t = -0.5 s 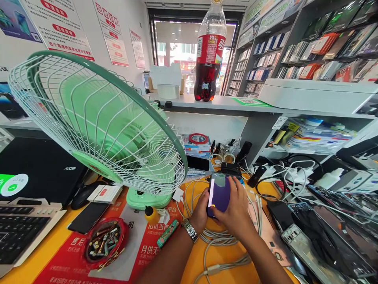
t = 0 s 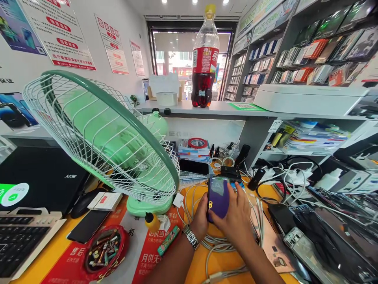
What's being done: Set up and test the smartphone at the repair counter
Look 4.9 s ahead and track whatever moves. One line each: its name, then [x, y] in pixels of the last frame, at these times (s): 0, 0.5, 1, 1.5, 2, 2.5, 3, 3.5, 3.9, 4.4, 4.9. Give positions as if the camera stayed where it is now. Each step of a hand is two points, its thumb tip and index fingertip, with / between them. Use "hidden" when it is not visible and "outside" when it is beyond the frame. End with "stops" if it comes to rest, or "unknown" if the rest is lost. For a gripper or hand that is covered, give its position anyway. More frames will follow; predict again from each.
right hand: [214, 205]/[229, 181] [216, 193]/[234, 173] [216, 192]/[233, 172] [235, 191]/[236, 182] [224, 199]/[216, 189] [222, 208]/[213, 189] [223, 199]/[216, 191] [227, 196]/[216, 192] [227, 196]/[216, 190] [227, 196]/[216, 191] [223, 200]/[216, 192]

